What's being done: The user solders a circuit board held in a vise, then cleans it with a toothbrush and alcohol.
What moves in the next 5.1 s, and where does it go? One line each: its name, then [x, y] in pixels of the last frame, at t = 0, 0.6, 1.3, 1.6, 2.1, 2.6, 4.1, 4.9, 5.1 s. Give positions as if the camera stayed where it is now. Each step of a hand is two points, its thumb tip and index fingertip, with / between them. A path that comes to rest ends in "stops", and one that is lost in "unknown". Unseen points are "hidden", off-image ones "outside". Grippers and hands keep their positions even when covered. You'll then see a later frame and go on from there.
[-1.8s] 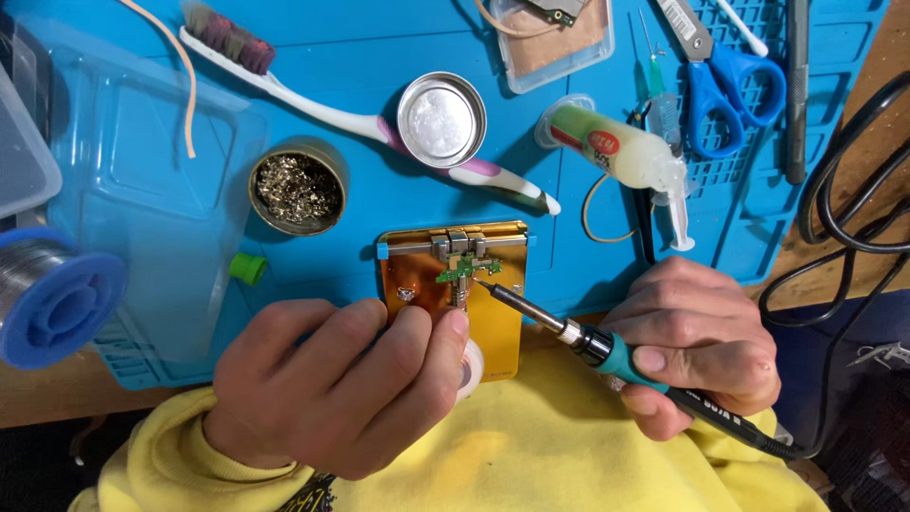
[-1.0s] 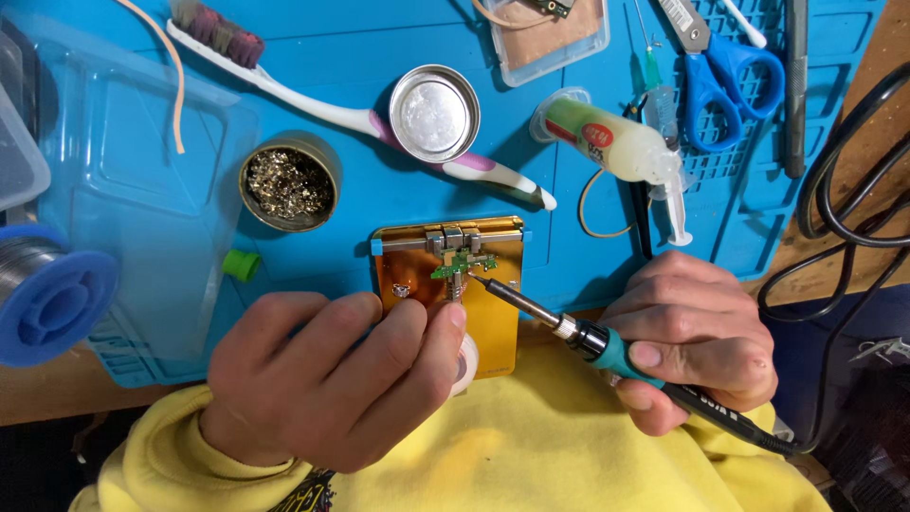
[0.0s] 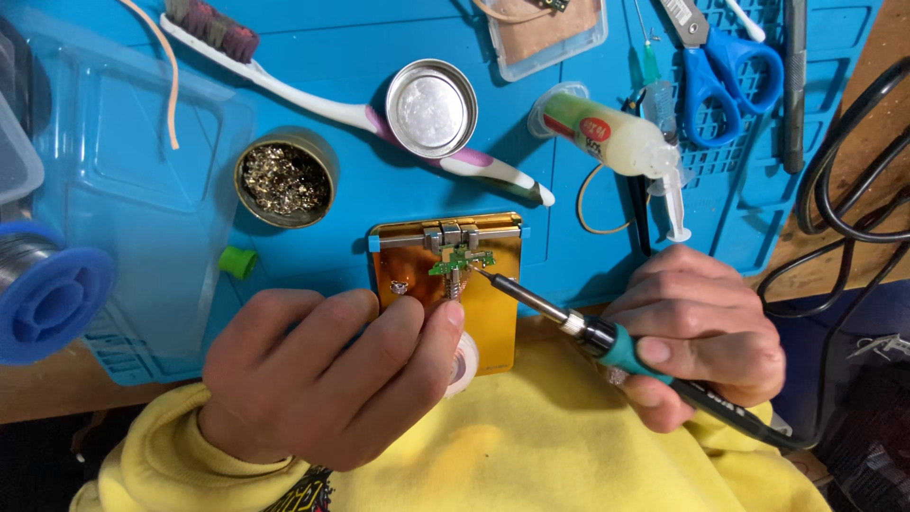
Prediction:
left hand: [465, 342]/[452, 318] [448, 333]/[449, 319] [452, 337]/[453, 322] [451, 338]/[451, 323] [445, 331]/[451, 315] stops

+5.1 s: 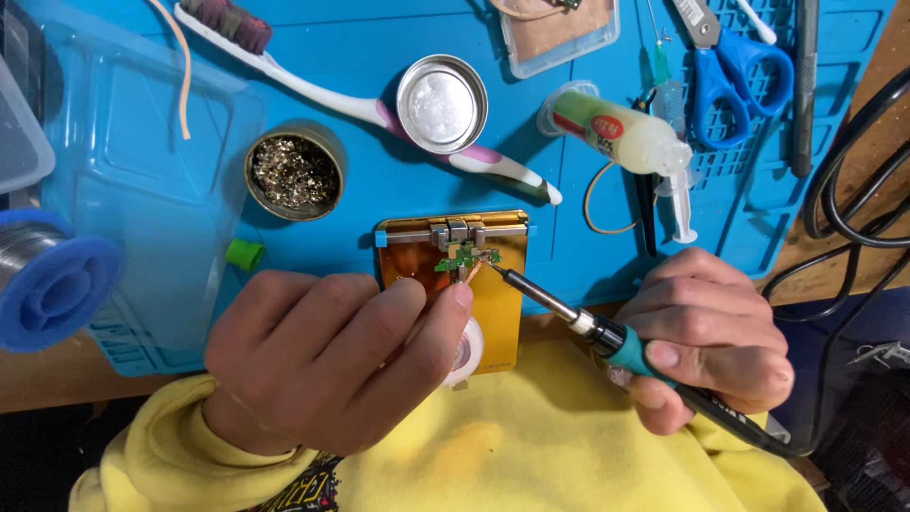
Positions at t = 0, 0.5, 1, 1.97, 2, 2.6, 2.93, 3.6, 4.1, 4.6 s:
soldering iron with teal and black handle: [621, 344] [612, 344] [619, 345] [612, 341] stops
pink and white solder wick spool: [466, 350] [468, 349] [470, 345] [494, 315] [494, 316] [503, 320] stops
left hand: [447, 323]/[460, 299] [450, 324]/[462, 297] [459, 324]/[463, 293] [507, 321]/[503, 331] [505, 325]/[503, 330] [511, 358]/[498, 288] [516, 365]/[493, 289] [508, 356]/[496, 291] stops
right hand: [649, 379]/[670, 356] [637, 377]/[665, 356] [650, 384]/[673, 357] [633, 379]/[664, 353] [634, 379]/[664, 353] [634, 380]/[660, 356] [628, 382]/[658, 357] [620, 380]/[648, 355] [629, 378]/[657, 355] [640, 394]/[659, 355]

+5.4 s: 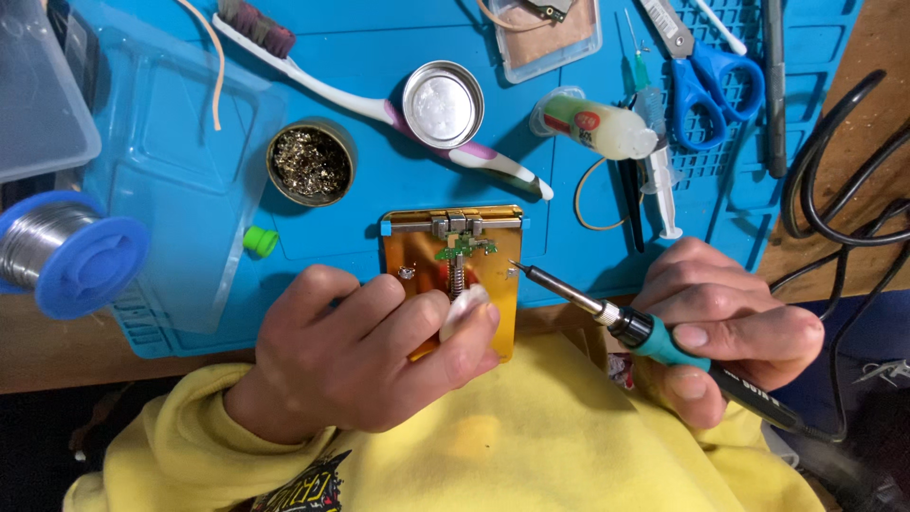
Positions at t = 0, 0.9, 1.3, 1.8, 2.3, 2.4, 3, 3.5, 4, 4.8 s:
soldering iron with teal and black handle: [647, 336] [648, 336] [619, 338] [595, 332] [596, 329] [594, 330] [593, 327] [593, 330] [601, 336] [593, 332]
pink and white solder wick spool: [465, 310] [415, 296] [423, 299] [420, 300] [418, 299] stops
left hand: [494, 305]/[484, 313] [440, 323]/[448, 315] [458, 333]/[463, 306] [464, 330]/[465, 305] [460, 327]/[462, 304] [459, 324]/[461, 301] [458, 323]/[460, 302] [458, 322]/[458, 303] [453, 321]/[452, 302] [452, 314]/[454, 302]
right hand: [688, 375]/[709, 336] [679, 380]/[708, 343] [645, 378]/[669, 345] [616, 367]/[642, 341] [614, 366]/[644, 339] [615, 369]/[643, 339] [613, 360]/[642, 339] [612, 365]/[638, 339] [625, 376]/[657, 350] [613, 370]/[642, 344]

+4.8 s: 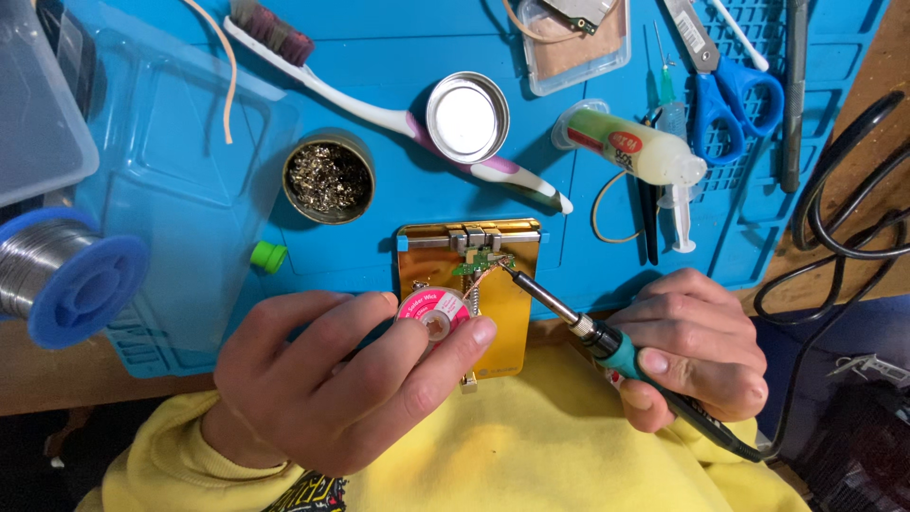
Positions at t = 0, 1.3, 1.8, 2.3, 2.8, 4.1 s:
soldering iron with teal and black handle: [616, 350] [613, 352] [615, 353] [607, 354] [606, 352] [676, 358]
pink and white solder wick spool: [434, 319] [428, 324] [429, 326] [434, 324] [435, 323] [472, 344]
left hand: [477, 335]/[481, 324] [473, 327]/[481, 327] [473, 327]/[481, 327] [481, 329]/[485, 330] [483, 340]/[488, 333] [507, 344]/[525, 362]
right hand: [637, 389]/[666, 363] [631, 395]/[662, 365] [631, 393]/[661, 364] [628, 386]/[658, 365] [636, 389]/[661, 366] [724, 398]/[746, 368]

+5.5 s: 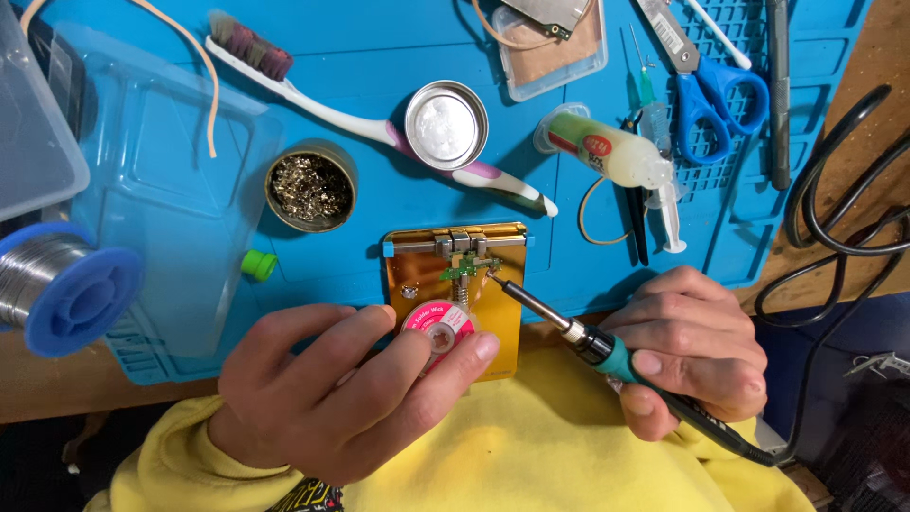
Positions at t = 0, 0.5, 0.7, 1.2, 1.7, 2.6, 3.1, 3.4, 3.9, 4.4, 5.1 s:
soldering iron with teal and black handle: [609, 356] [610, 353] [615, 354] [624, 401] [623, 382] [618, 363] [617, 359] [615, 359] [613, 360] [611, 355] [610, 351]
pink and white solder wick spool: [439, 333] [440, 331] [437, 333] [435, 413] [450, 376] [447, 347] [448, 343] [449, 342] [451, 342] [449, 338] [447, 332]
left hand: [488, 356]/[486, 342] [488, 345]/[484, 338] [488, 346]/[485, 342] [453, 427]/[500, 415] [473, 379]/[502, 379] [490, 361]/[499, 350] [489, 356]/[497, 345] [491, 350]/[502, 345] [493, 355]/[503, 346] [486, 347]/[496, 341] [485, 341]/[494, 335]
right hand: [632, 392]/[657, 363] [640, 385]/[661, 362] [643, 395]/[663, 361] [651, 440]/[668, 412] [651, 419]/[674, 394] [642, 400]/[665, 373] [637, 390]/[663, 370] [636, 394]/[659, 369] [639, 392]/[659, 369] [632, 391]/[658, 364] [632, 387]/[654, 361]

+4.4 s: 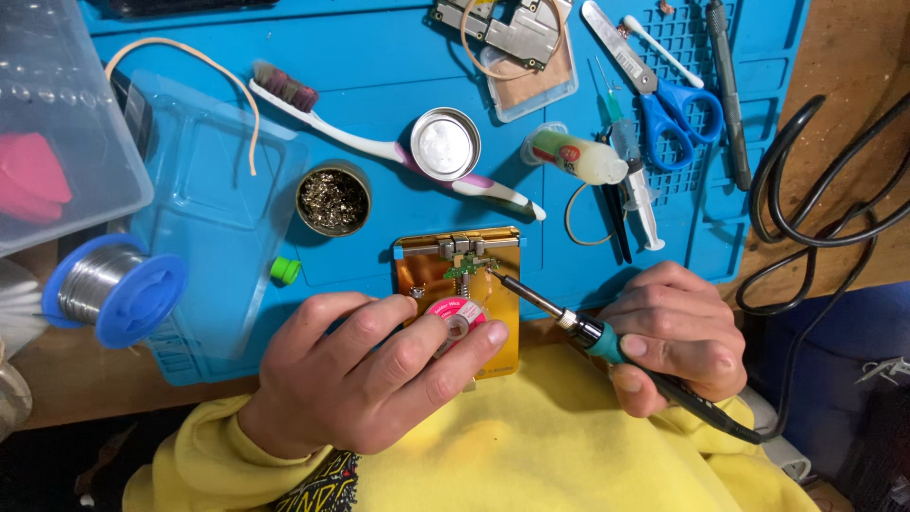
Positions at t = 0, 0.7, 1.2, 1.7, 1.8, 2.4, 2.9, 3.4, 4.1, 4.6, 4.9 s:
soldering iron with teal and black handle: [600, 340] [599, 337] [603, 339] [617, 346] [625, 346] [621, 340] [607, 337] [609, 339] [604, 336] [597, 333] [597, 332]
right hand: [621, 371]/[641, 344] [621, 367]/[638, 342] [627, 373]/[645, 343] [645, 373]/[657, 351] [651, 379]/[668, 352] [650, 374]/[668, 343] [633, 367]/[651, 343] [633, 374]/[654, 345] [630, 366]/[649, 343] [623, 364]/[642, 339] [621, 363]/[642, 338]

